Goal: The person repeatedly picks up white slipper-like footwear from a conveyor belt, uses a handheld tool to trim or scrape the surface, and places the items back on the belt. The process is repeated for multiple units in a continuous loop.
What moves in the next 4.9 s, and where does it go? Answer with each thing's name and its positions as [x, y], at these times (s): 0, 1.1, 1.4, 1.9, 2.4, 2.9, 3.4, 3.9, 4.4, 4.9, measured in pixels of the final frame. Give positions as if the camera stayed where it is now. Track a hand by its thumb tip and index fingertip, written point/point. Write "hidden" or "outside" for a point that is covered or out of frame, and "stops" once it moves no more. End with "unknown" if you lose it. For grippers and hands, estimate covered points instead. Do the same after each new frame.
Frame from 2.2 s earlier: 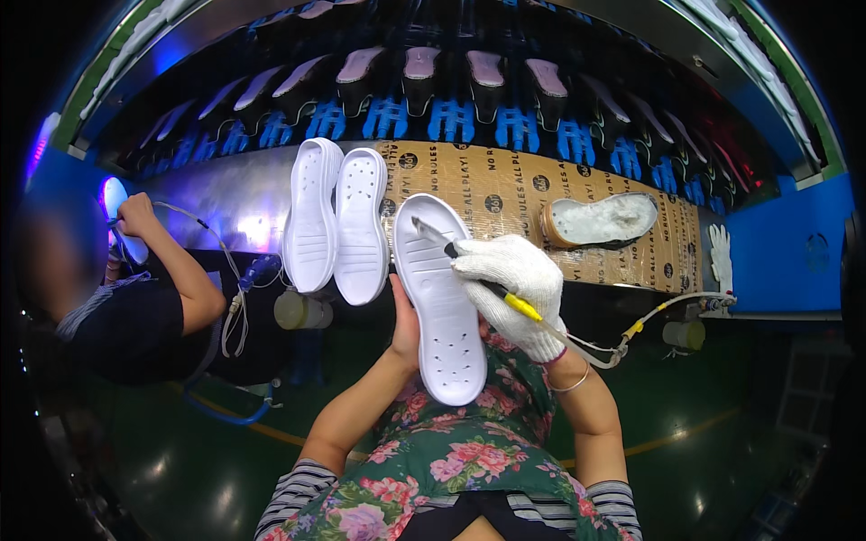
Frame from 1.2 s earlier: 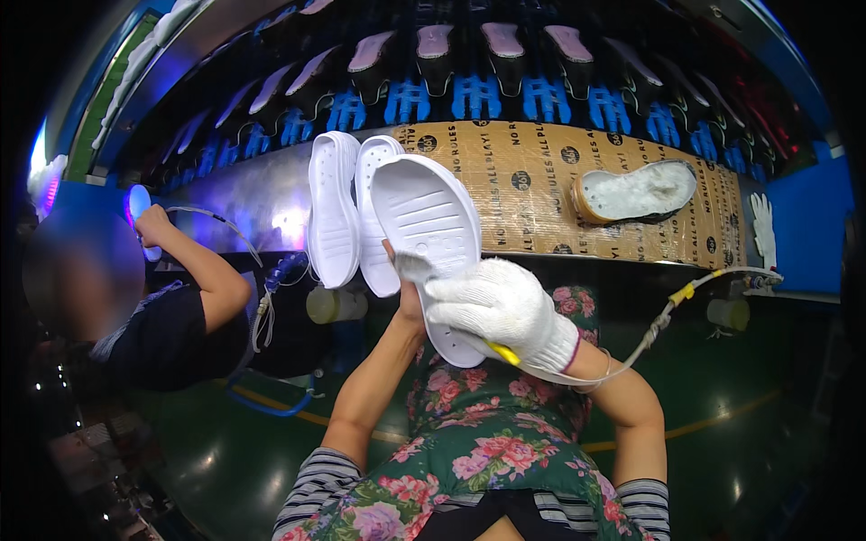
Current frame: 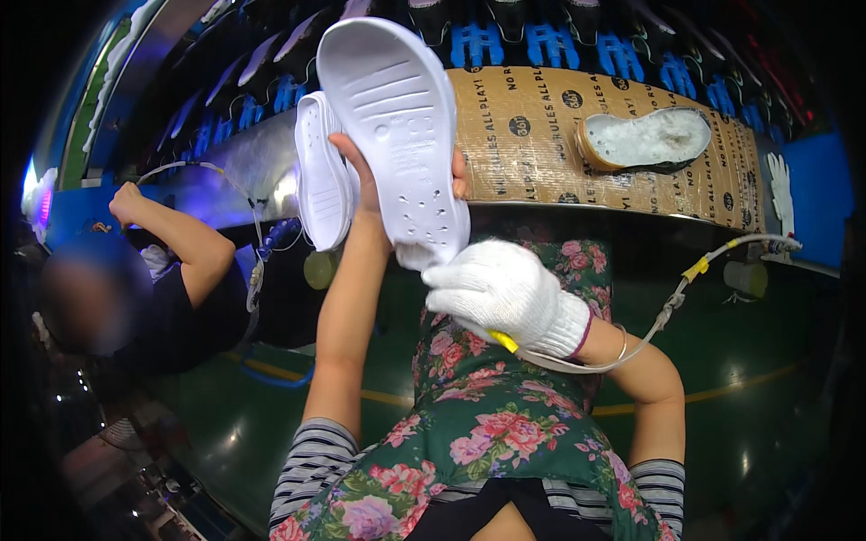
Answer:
yellow-handled brush with tube: [467, 306] [544, 210] [533, 205] [520, 192] [485, 232] [477, 226] [468, 280] [465, 301] [476, 305] [480, 282]
white shoe sole: [403, 146] [440, 117] [429, 198] [467, 198] [460, 215] [433, 185] [396, 153] [415, 136] [479, 136] [511, 144]
left hand: [307, 149]/[440, 115] [409, 104]/[472, 99] [361, 190]/[425, 157] [399, 218]/[483, 186] [419, 238]/[473, 201] [375, 218]/[435, 168] [350, 191]/[439, 140] [336, 169]/[443, 121] [350, 155]/[488, 145] [382, 137]/[504, 139]
right hand: [456, 311]/[437, 301] [515, 225]/[510, 209] [516, 207]/[513, 188] [498, 206]/[487, 176] [470, 245]/[448, 219] [460, 235]/[448, 211] [458, 298]/[439, 284] [451, 311]/[431, 303] [466, 322]/[448, 311] [471, 297]/[453, 284]

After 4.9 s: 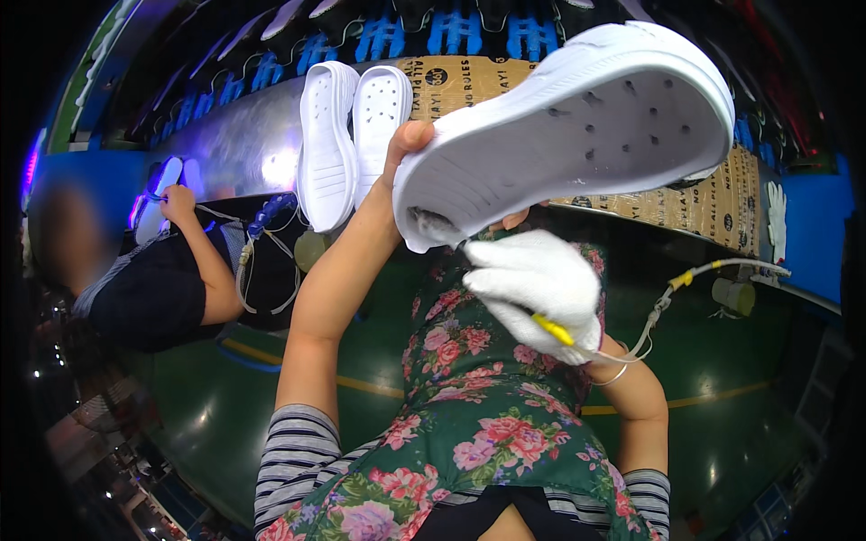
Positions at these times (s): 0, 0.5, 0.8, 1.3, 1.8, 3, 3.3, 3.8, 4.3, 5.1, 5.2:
yellow-handled brush with tube: [498, 281] [491, 288] [532, 235] [640, 247] [634, 223] [607, 201] [631, 172] [533, 225] [514, 209] [479, 253] [462, 286]
white shoe sole: [548, 142] [504, 112] [494, 143] [506, 104] hidden hidden hidden hidden hidden hidden hidden
white shoe sole: hidden hidden hidden hidden hidden hidden [294, 120] [492, 275] [484, 234] [437, 213] [423, 210]
left hand: [412, 114]/[534, 135] [365, 108]/[524, 136] [415, 119]/[493, 124] [382, 153]/[522, 92] unknown
right hand: [484, 296]/[472, 282] [471, 299]/[464, 288] [509, 244]/[508, 232] [620, 259]/[627, 243] [624, 223]/[625, 202] [602, 200]/[606, 182] [639, 182]/[646, 159] [518, 242]/[522, 224] [502, 217]/[484, 187] [471, 262]/[452, 246] [454, 293]/[433, 283]

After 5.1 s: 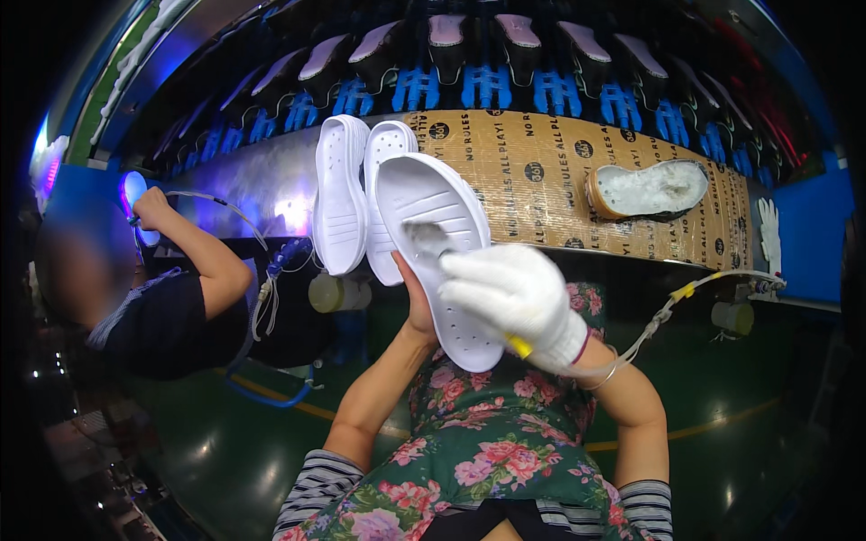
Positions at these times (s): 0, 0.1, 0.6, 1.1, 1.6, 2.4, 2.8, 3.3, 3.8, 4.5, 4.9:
yellow-handled brush with tube: [476, 295] [462, 324] [471, 296] [461, 352] [470, 342] [524, 277] [527, 257] [526, 259] [484, 293] [471, 312] [482, 299]
white shoe sole: [440, 260] [427, 257] [386, 223] [390, 208] [461, 203] [488, 170] [426, 241] [479, 261] [468, 265] [420, 225] [414, 212]
left hand: [387, 252]/[454, 223] [371, 249]/[456, 226] [335, 228]/[449, 224] [319, 203]/[430, 185] [372, 171]/[491, 195] [428, 129]/[498, 138] [356, 234]/[414, 202] [406, 276]/[496, 251] [431, 287]/[485, 257] [373, 259]/[451, 209] [359, 238]/[441, 188]
right hand: [470, 303]/[452, 289] [456, 331]/[436, 322] [460, 317]/[443, 303] [453, 368]/[437, 362] [459, 353]/[445, 343] [516, 285]/[516, 271] [520, 262]/[517, 242] [513, 277]/[507, 255] [479, 306]/[460, 284] [459, 329]/[449, 314] [472, 317]/[462, 300]

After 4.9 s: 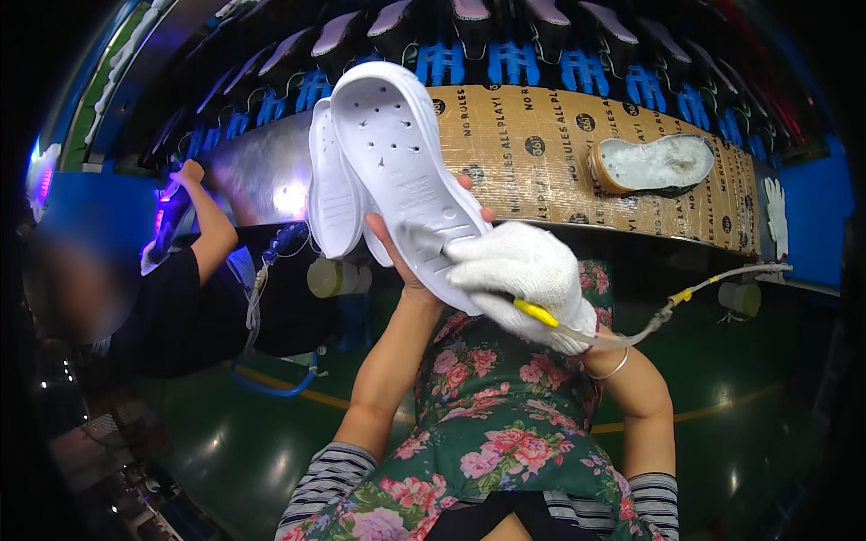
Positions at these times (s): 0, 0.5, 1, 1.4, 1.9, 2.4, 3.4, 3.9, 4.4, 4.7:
yellow-handled brush with tube: [483, 277] [470, 330] [487, 319] [486, 318] [475, 316] [573, 181] [628, 229] [609, 234] [604, 236] [611, 237]
white shoe sole: [409, 187] [422, 159] [492, 146] [525, 168] [495, 133] [492, 197] hidden hidden hidden hidden
left hand: [354, 218]/[439, 164] [352, 185]/[458, 150] [378, 166]/[505, 159] [392, 163]/[508, 156] [358, 149]/[500, 156] [434, 189]/[516, 197] unknown
right hand: [473, 297]/[461, 277] [461, 342]/[441, 330] [478, 336]/[460, 322] [479, 344]/[462, 330] [468, 332]/[455, 320] [555, 186]/[553, 169] [620, 229]/[618, 210] [600, 234]/[600, 217] [591, 236]/[591, 218] [599, 236]/[599, 219]

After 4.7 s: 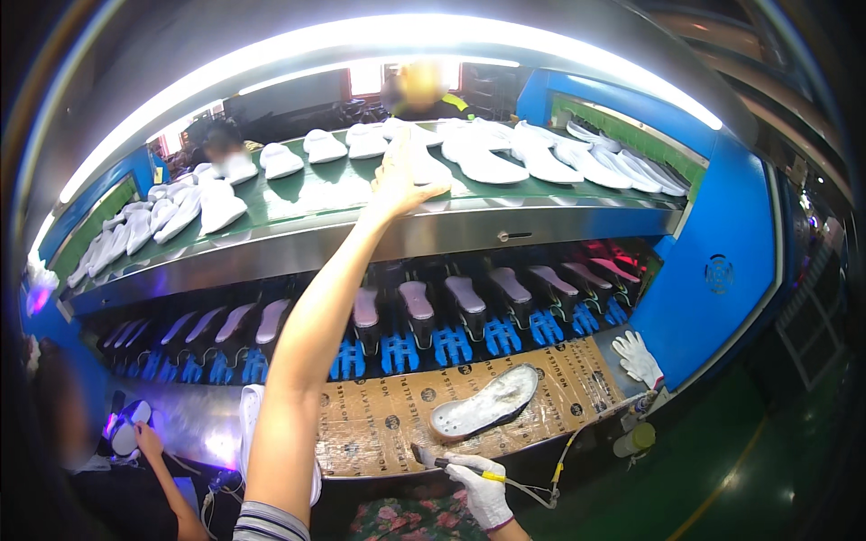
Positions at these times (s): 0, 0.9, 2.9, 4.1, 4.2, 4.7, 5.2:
yellow-handled brush with tube: [460, 467] [448, 436] [350, 517] [359, 529] outside [364, 539] [378, 504]
white shoe sole: [419, 160] [402, 166] hidden hidden hidden hidden hidden
white shoe sole: [221, 207] [229, 416] [330, 486] [301, 445] [307, 445] [354, 453] [368, 437]
left hand: [443, 188]/[401, 133] [160, 421]/[149, 400] [288, 476]/[338, 453] [251, 435]/[322, 427] [255, 429]/[330, 425] [311, 433]/[370, 441] [341, 407]/[377, 408]
right hand: [449, 469]/[448, 458] [448, 437]/[453, 427] [350, 524]/[335, 514] [358, 538]/[340, 531] outside outside/[346, 540] [379, 511]/[369, 503]

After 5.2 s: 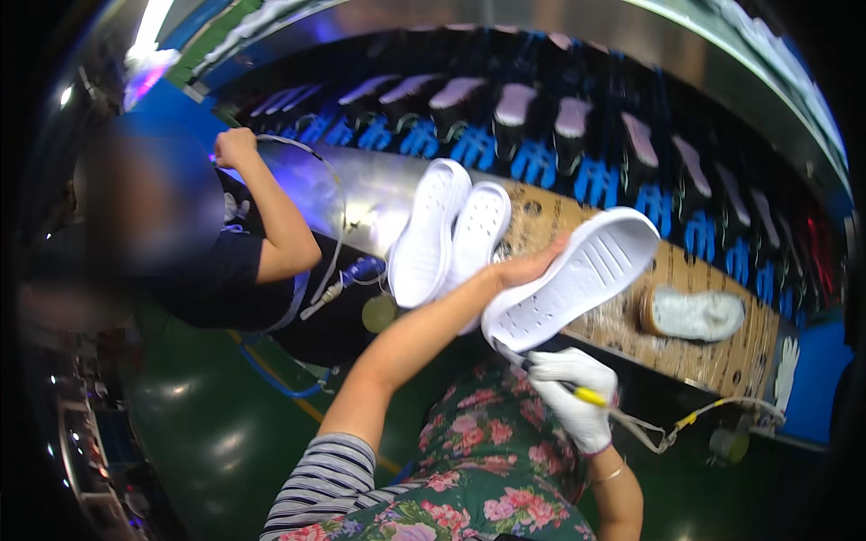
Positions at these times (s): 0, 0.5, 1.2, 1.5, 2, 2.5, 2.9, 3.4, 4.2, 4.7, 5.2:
yellow-handled brush with tube: [548, 373] [583, 341] [565, 338] [568, 342] [519, 366] [535, 361] [517, 399] [535, 395] [538, 384] [567, 371] [647, 377]
white shoe sole: [571, 281] [517, 322] [536, 337] [530, 329] [510, 284] [501, 260] [521, 247] [587, 279] [602, 274] [566, 273] [576, 279]
left hand: [555, 230]/[584, 247] [472, 293]/[533, 299] [491, 344]/[543, 331] [478, 336]/[536, 321] [464, 304]/[533, 293] [455, 271]/[535, 261] [456, 255]/[550, 256] [481, 261]/[585, 290] [476, 251]/[587, 271] [497, 248]/[562, 261] [495, 292]/[591, 266]
right hand: [542, 380]/[541, 368] [575, 343]/[579, 327] [553, 352]/[548, 325] [549, 353]/[549, 332] [509, 373]/[510, 356] [518, 374]/[514, 363] [509, 396]/[504, 387] [520, 400]/[518, 388] [516, 399]/[512, 388] [546, 379]/[548, 370] [629, 383]/[638, 376]

